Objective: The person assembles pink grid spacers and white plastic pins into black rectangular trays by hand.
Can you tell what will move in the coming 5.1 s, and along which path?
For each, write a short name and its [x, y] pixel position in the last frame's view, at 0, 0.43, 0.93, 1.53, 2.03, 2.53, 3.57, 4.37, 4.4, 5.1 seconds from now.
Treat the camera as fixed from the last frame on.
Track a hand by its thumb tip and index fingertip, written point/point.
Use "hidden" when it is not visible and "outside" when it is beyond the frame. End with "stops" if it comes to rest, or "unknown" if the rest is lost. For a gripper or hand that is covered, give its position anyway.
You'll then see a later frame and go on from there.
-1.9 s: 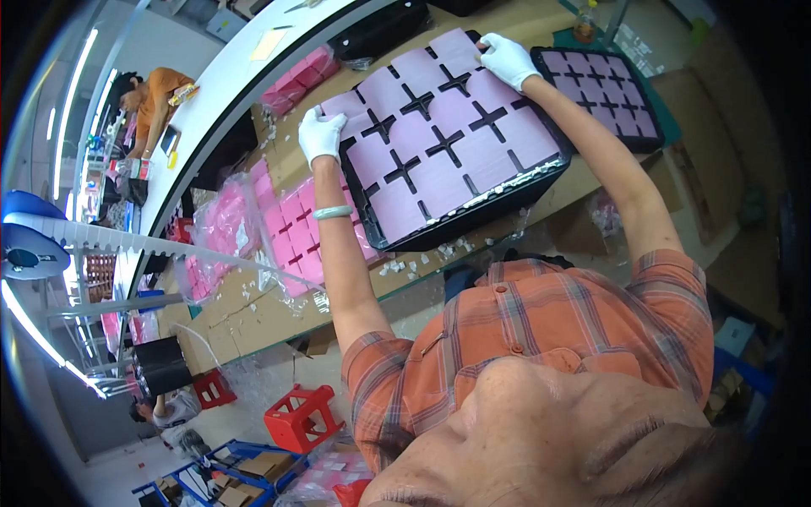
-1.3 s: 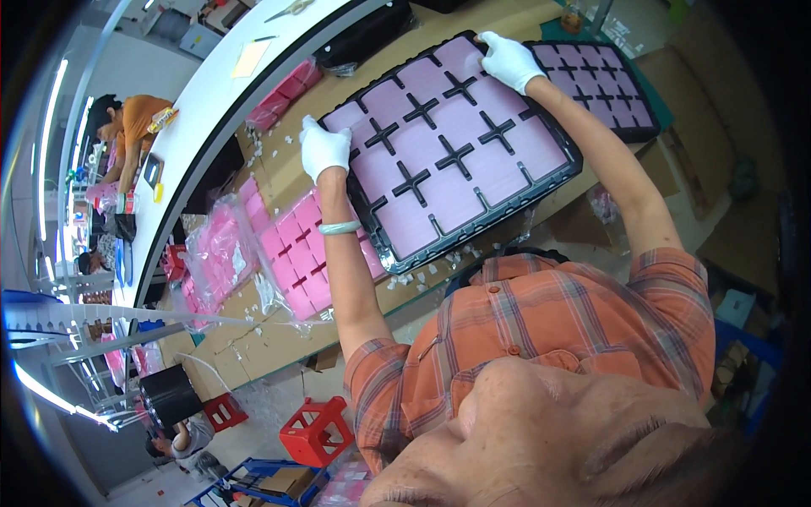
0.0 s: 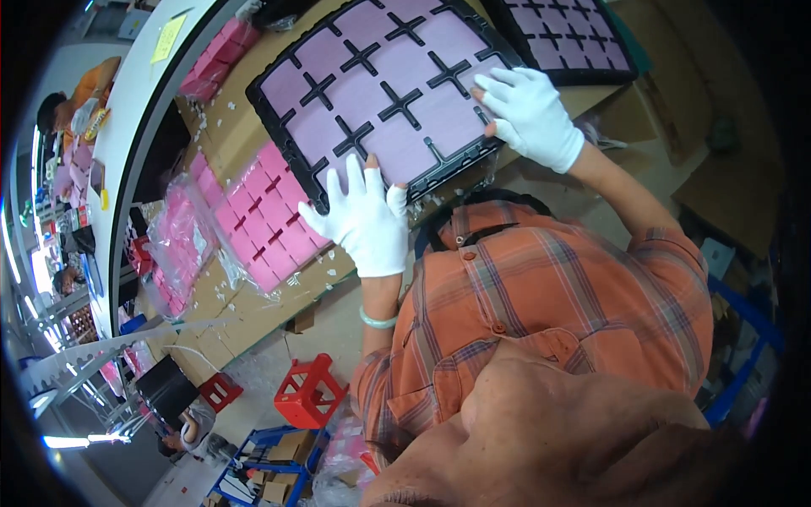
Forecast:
black plastic tray: [384, 89] [391, 104] [404, 73] [591, 39] [566, 29] stops
pink grid spacer sheet: [384, 89] [384, 111] [437, 66] [602, 39] [570, 27] stops
long strip of white tabs: [114, 345] [114, 345] hidden hidden hidden hidden [226, 354] [218, 356] [228, 337] [229, 339]
small white tab: hidden hidden hidden hidden hidden hidden hidden [332, 232] [332, 232] [345, 178]
left hand: [396, 180]/[367, 163] [335, 227]/[312, 213] [345, 235]/[319, 213] [551, 78]/[543, 66] [521, 75]/[505, 71] [434, 233]/[431, 225] [267, 274]/[262, 262] [316, 245]/[313, 229] [320, 243]/[316, 228] [303, 251]/[305, 244]
right hand: [488, 125]/[488, 98] [557, 79]/[544, 73] [574, 90]/[562, 92] [670, 76]/[657, 80] [634, 56]/[634, 64] [625, 106]/[622, 110] [288, 280]/[284, 257] [330, 238]/[327, 236] [335, 219]/[333, 217] [346, 172]/[347, 168]

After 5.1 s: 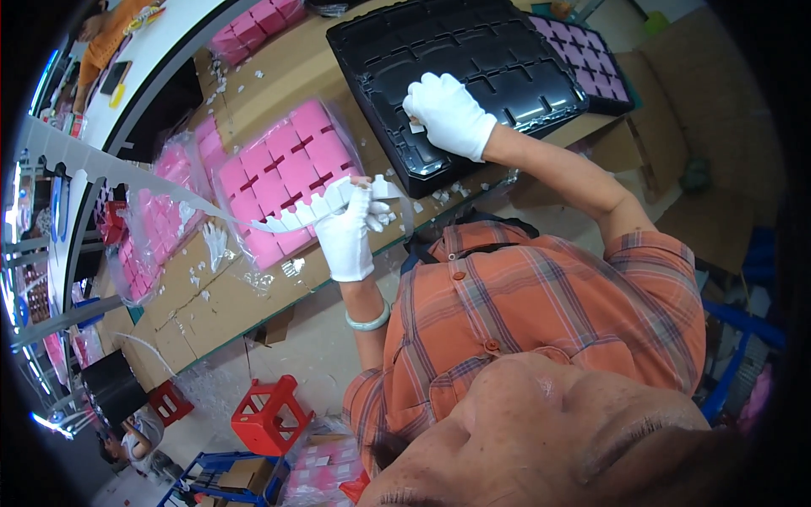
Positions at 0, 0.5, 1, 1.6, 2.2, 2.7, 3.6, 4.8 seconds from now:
long strip of white tabs: [304, 213] [285, 210] [271, 180] [267, 193] [254, 200] [275, 155] [400, 133] [345, 132]
small white tab: hidden [375, 168] [370, 94] [368, 45] [383, 79] hidden hidden hidden
small white tab: hidden hidden hidden hidden hidden hidden [489, 9] [577, 129]
left hand: [363, 185]/[364, 179] [340, 169]/[348, 164] [356, 176]/[363, 179] [341, 174]/[348, 179] [330, 180]/[336, 181] [355, 141]/[361, 142] [454, 140]/[449, 143] [403, 138]/[402, 141]
right hand: [418, 119]/[420, 116] [383, 160]/[373, 160] [410, 209]/[402, 211] [364, 40]/[368, 37] [388, 69]/[389, 70] [384, 136]/[382, 130] [494, 2]/[494, 2] [575, 118]/[579, 118]

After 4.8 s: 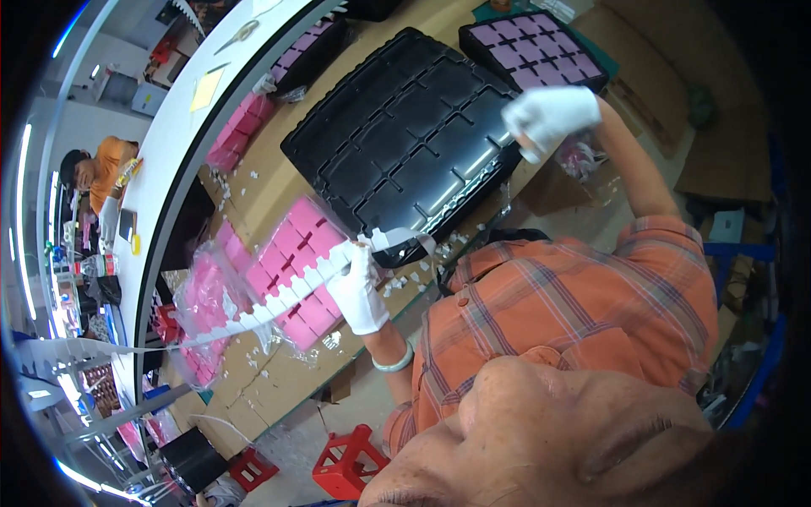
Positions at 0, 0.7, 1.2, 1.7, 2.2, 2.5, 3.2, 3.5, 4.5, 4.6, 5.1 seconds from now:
long strip of white tabs: [285, 298] [280, 311] [288, 290] [324, 249] [302, 291] [289, 328] [146, 367] stops
small white tab: hidden [376, 227] [493, 114] [491, 108] [491, 109] [493, 109] hidden hidden hidden hidden hidden
left hand: [358, 245]/[359, 247] [374, 235]/[371, 240] [405, 230]/[404, 232] [391, 224]/[390, 226] [373, 247]/[374, 250] [321, 288]/[321, 289] [349, 318]/[358, 326] [301, 218]/[299, 222] [264, 269]/[254, 276] [266, 273]/[257, 278] [270, 260]/[261, 263]
right hand: [524, 145]/[527, 142] [389, 224]/[387, 214] [493, 108]/[497, 107] [492, 101]/[495, 100] [492, 103]/[496, 101] [494, 104]/[497, 102] [590, 112]/[585, 109] [561, 92]/[570, 101] [301, 228]/[308, 225] [301, 230]/[308, 225] [290, 249]/[296, 233]

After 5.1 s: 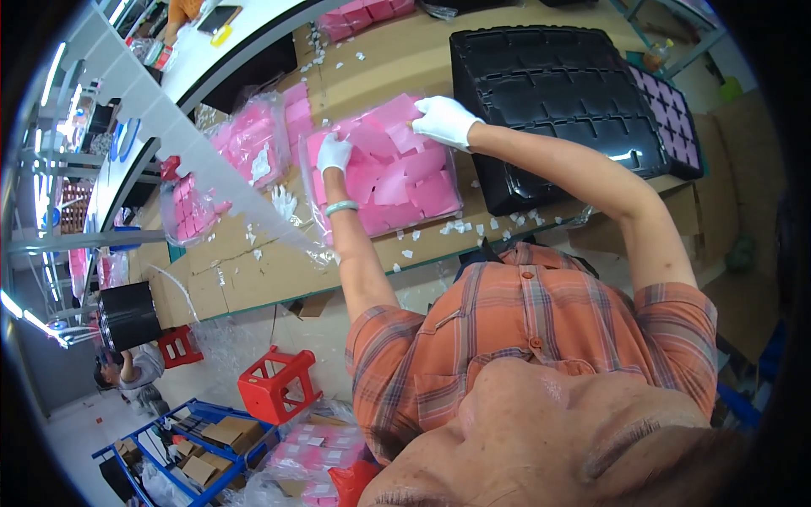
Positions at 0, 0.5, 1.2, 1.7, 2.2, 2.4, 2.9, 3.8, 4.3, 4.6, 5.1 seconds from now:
black plastic tray: [558, 108] [558, 108] [558, 108] [558, 108] [558, 108] [558, 108] [558, 108] [558, 108] [558, 112] [565, 118] [594, 103]
pink grid spacer sheet: [387, 165] [432, 145] [606, 132] [556, 111] [555, 108] [551, 110] [557, 112] [585, 107] [577, 110] [577, 115] [606, 102]
left hand: [346, 134]/[331, 134] [346, 136]/[345, 131] [524, 64]/[519, 62] [477, 54]/[458, 39] [474, 48]/[456, 32] [471, 50]/[453, 35] [510, 59]/[494, 49] [543, 191]/[522, 165] [501, 184]/[488, 162] [510, 181]/[489, 155] [554, 194]/[530, 146]
right hand: [409, 126]/[419, 117] [512, 122]/[505, 128] [665, 88]/[660, 90] [596, 48]/[598, 39] [600, 48]/[607, 36] [596, 51]/[600, 35] [591, 60]/[593, 54] [641, 158]/[648, 139] [664, 155]/[658, 154] [673, 159]/[662, 156] [697, 169]/[680, 159]

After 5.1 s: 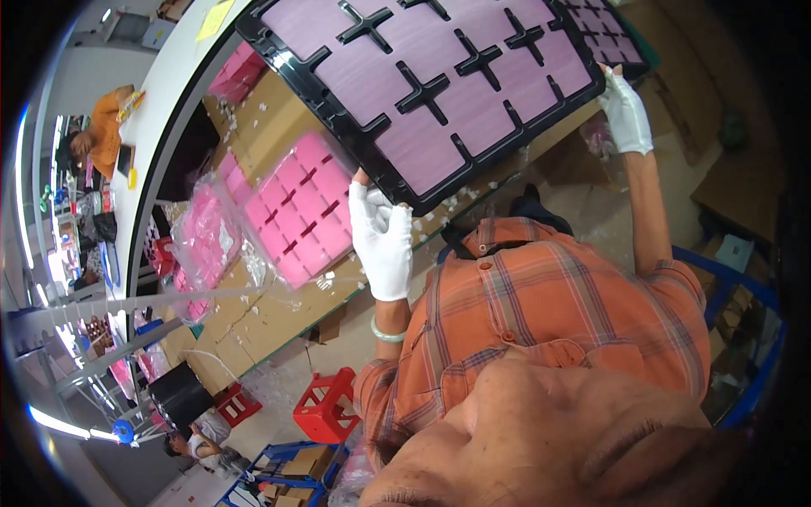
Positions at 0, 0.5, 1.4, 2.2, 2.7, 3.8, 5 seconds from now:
black plastic tray: [437, 70] [612, 33] [575, 26] stops
pink grid spacer sheet: [437, 67] [615, 33] [575, 26] stops
long strip of white tabs: [139, 304] [139, 304] [139, 304] [216, 295] [233, 352] [271, 338] [263, 325]
left hand: [407, 207]/[365, 172] [566, 78]/[556, 59] [586, 121]/[581, 126] [282, 250]/[261, 244] [206, 314]/[170, 323] [194, 286]/[198, 267] [336, 224]/[333, 214]
right hand: [616, 68]/[592, 65] [695, 89]/[678, 89] [651, 65]/[650, 71] [318, 236]/[305, 207] [311, 267]/[326, 261] [375, 241]/[381, 238] [358, 204]/[363, 206]

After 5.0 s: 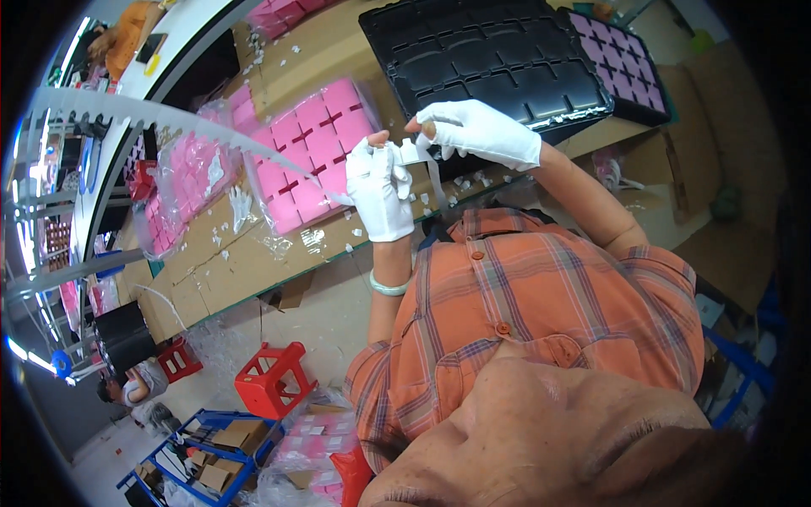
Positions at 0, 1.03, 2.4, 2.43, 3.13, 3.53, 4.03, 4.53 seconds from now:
long strip of white tabs: [317, 184] [316, 169] [301, 159] [301, 155] [304, 174] [293, 185] [333, 149] [384, 144]
small white tab: [422, 142] [440, 118] hidden hidden hidden hidden hidden hidden
small white tab: hidden hidden [403, 33] [404, 28] [405, 35] [453, 125] [415, 125] hidden
left hand: [381, 147]/[380, 137] [378, 170]/[383, 168] [399, 149]/[401, 148] [393, 145]/[394, 143] [363, 172]/[358, 154] [336, 180]/[335, 169] [385, 147]/[385, 135] [487, 164]/[491, 167]
right hand: [423, 125]/[416, 137] [441, 110]/[445, 107] [407, 37]/[408, 36] [408, 20]/[410, 20] [405, 33]/[410, 28] [458, 115]/[459, 112] [440, 131]/[436, 115] [526, 164]/[528, 156]

